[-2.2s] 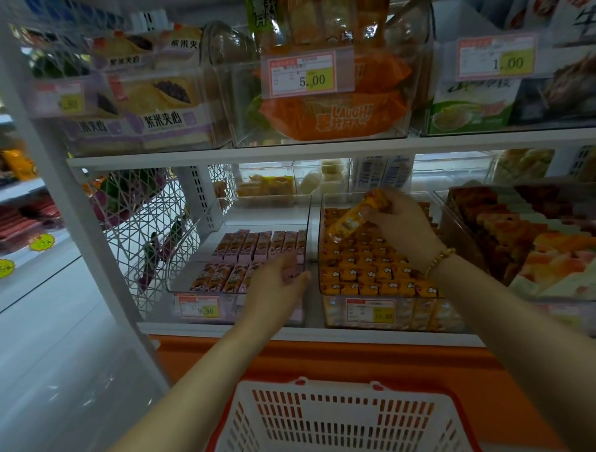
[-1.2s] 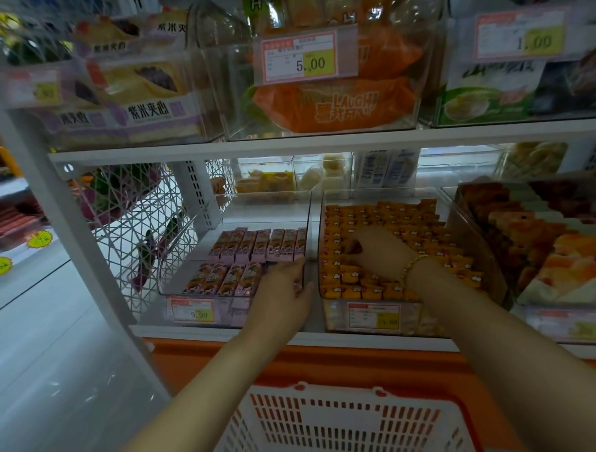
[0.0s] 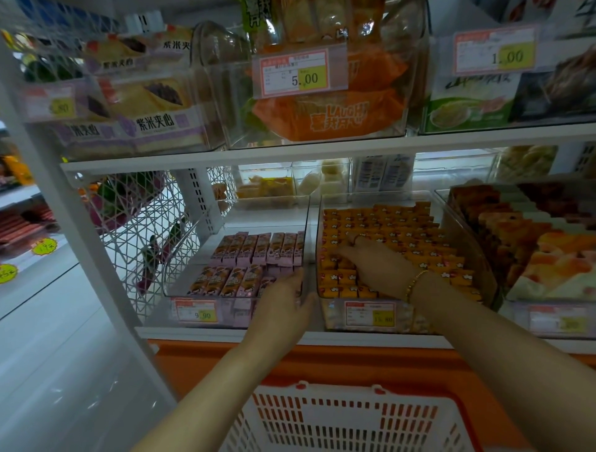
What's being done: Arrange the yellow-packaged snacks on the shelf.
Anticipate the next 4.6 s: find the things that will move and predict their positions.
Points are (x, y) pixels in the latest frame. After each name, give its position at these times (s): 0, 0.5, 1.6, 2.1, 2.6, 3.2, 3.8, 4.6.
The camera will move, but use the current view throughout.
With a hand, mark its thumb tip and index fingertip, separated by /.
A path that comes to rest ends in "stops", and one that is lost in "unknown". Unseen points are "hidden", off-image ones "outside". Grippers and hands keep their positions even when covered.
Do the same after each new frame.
yellow-orange snack bar: hidden hidden (348, 245) (345, 247) (359, 269) (357, 277) (354, 281) (341, 251)
left hand: (313, 286)/(308, 260) (314, 286)/(310, 258) (314, 284)/(310, 256) (333, 283)/(335, 286) (338, 308)/(351, 318) (332, 304)/(345, 319) (343, 290)/(375, 306) (339, 274)/(328, 249)
right hand: (362, 261)/(325, 242) (341, 262)/(332, 249) (346, 232)/(347, 235) (364, 210)/(365, 218) (380, 226)/(367, 234) (362, 254)/(357, 250) (373, 271)/(348, 251) (349, 233)/(349, 236)

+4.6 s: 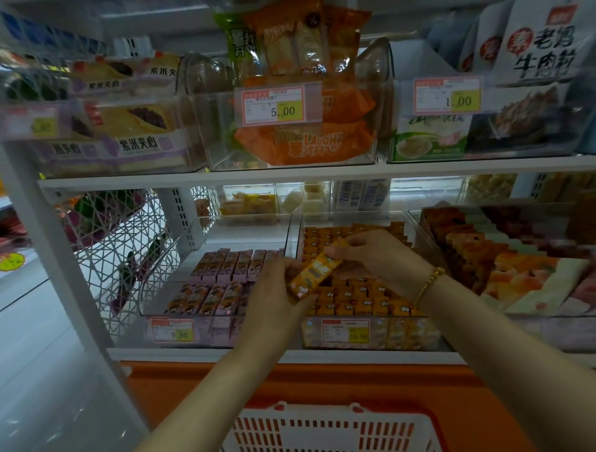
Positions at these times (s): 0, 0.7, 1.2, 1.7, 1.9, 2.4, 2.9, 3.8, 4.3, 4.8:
yellow-orange snack bar: (318, 269) (327, 256) (324, 275) hidden hidden hidden hidden hidden hidden hidden
yellow-orange snack bar: hidden hidden hidden hidden hidden (345, 260) (340, 279) (339, 272) (339, 277) (340, 287)
left hand: (316, 291)/(304, 268) (284, 288)/(283, 268) (285, 288)/(280, 265) (285, 289)/(282, 267) (286, 288)/(284, 269) (283, 282)/(284, 268) (321, 305)/(319, 302) (309, 312)/(312, 317) (307, 310)/(322, 319) (302, 305)/(317, 318)
right hand: (325, 252)/(326, 254) (320, 248)/(318, 229) (320, 276)/(316, 273) (338, 272)/(319, 267) (344, 272)/(319, 274) (344, 240)/(339, 239) (348, 238)/(353, 244) (377, 222)/(360, 236) (356, 236)/(345, 248) (356, 285)/(340, 261)

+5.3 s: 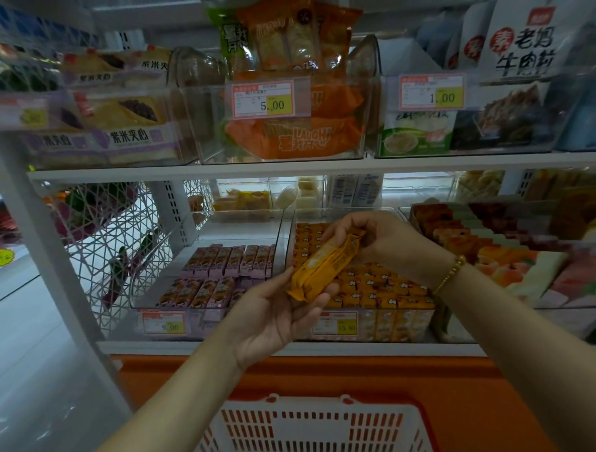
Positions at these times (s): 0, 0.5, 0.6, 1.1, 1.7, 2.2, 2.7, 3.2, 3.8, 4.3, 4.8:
yellow-orange snack bar: (325, 267) (309, 254) (310, 258) (343, 240) (331, 253) (332, 270) hidden hidden hidden hidden hidden
yellow-orange snack bar: hidden hidden hidden hidden hidden hidden hidden hidden hidden (345, 253) (330, 266)
left hand: (307, 269)/(334, 276) (302, 274)/(290, 255) (309, 277)/(297, 256) (276, 274)/(277, 266) (277, 274)/(279, 257) (275, 271)/(279, 256) (275, 272)/(280, 259) (277, 271)/(284, 271) (336, 306)/(329, 269) (328, 278)/(318, 266) (318, 306)/(322, 310)
right hand: (343, 264)/(337, 249) (342, 218)/(335, 235) (325, 240)/(323, 248) (343, 230)/(346, 218) (330, 251)/(329, 237) (327, 267)/(321, 262) (343, 278)/(342, 279) (355, 262)/(330, 245) (357, 255)/(350, 251) (362, 220)/(360, 225) (347, 228)/(337, 237)

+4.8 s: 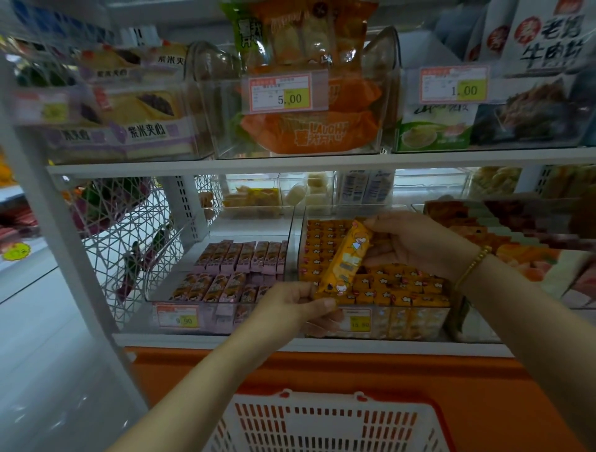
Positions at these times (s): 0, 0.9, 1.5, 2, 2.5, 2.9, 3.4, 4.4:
yellow-orange snack bar: (346, 262) (347, 272) (344, 274) (365, 239) (369, 248) (360, 266) hidden hidden
left hand: (333, 301)/(337, 306) (316, 276)/(352, 297) (356, 289)/(344, 282) (340, 300)/(334, 267) (338, 304)/(337, 278) (337, 305)/(338, 275) (335, 302)/(336, 276) (343, 290)/(351, 284)
right hand: (362, 224)/(352, 233) (362, 260)/(342, 252) (359, 228)/(357, 238) (371, 227)/(369, 211) (366, 240)/(361, 218) (355, 266)/(350, 258) (375, 264)/(351, 259) (381, 220)/(369, 220)

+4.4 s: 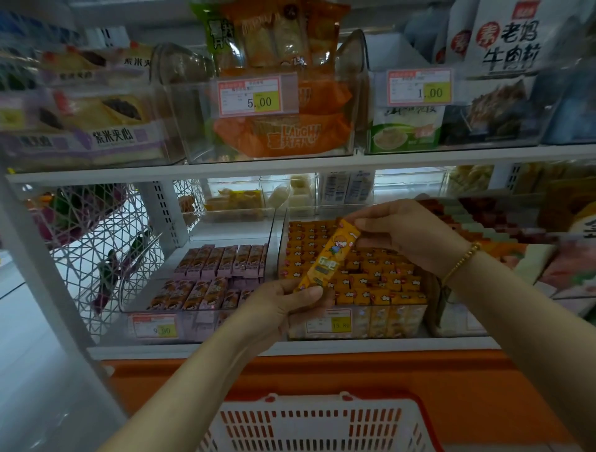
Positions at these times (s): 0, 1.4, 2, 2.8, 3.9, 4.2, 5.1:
yellow-orange snack bar: (329, 258) (341, 270) (333, 257) (355, 255) hidden hidden hidden
yellow-orange snack bar: hidden hidden hidden hidden (371, 254) (335, 245) (339, 260)
left hand: (319, 292)/(328, 286) (326, 272)/(349, 282) (335, 288)/(314, 263) (321, 306)/(322, 277) (319, 303)/(320, 277) (330, 285)/(327, 272) (309, 284)/(324, 281)
right hand: (356, 221)/(345, 221) (366, 273)/(346, 254) (334, 239)/(339, 240) (350, 250)/(365, 259) (364, 236)/(356, 232) (344, 211)/(355, 216) (353, 224)/(349, 234)

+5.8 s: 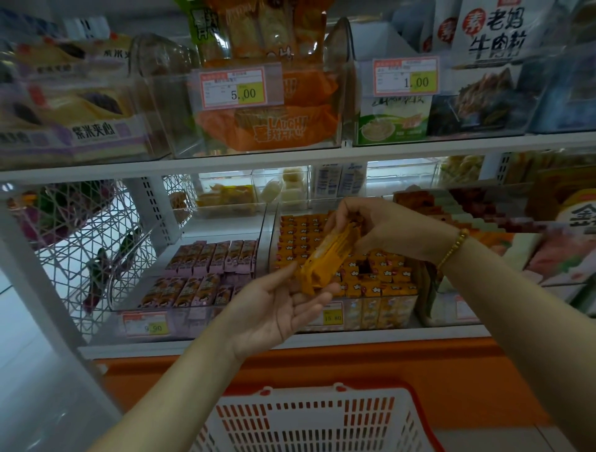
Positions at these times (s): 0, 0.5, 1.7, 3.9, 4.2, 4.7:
yellow-orange snack bar: (329, 258) (310, 254) (365, 258) hidden hidden hidden
yellow-orange snack bar: hidden hidden hidden (381, 241) (333, 248) (328, 256)
left hand: (307, 259)/(337, 279) (310, 278)/(299, 260) (315, 304)/(319, 275) (311, 301)/(317, 274) (337, 296)/(333, 280) (318, 294)/(331, 309)
right hand: (352, 256)/(337, 235) (329, 226)/(326, 234) (360, 255)/(360, 254) (375, 241)/(357, 224) (339, 227)/(327, 208) (341, 224)/(333, 226)

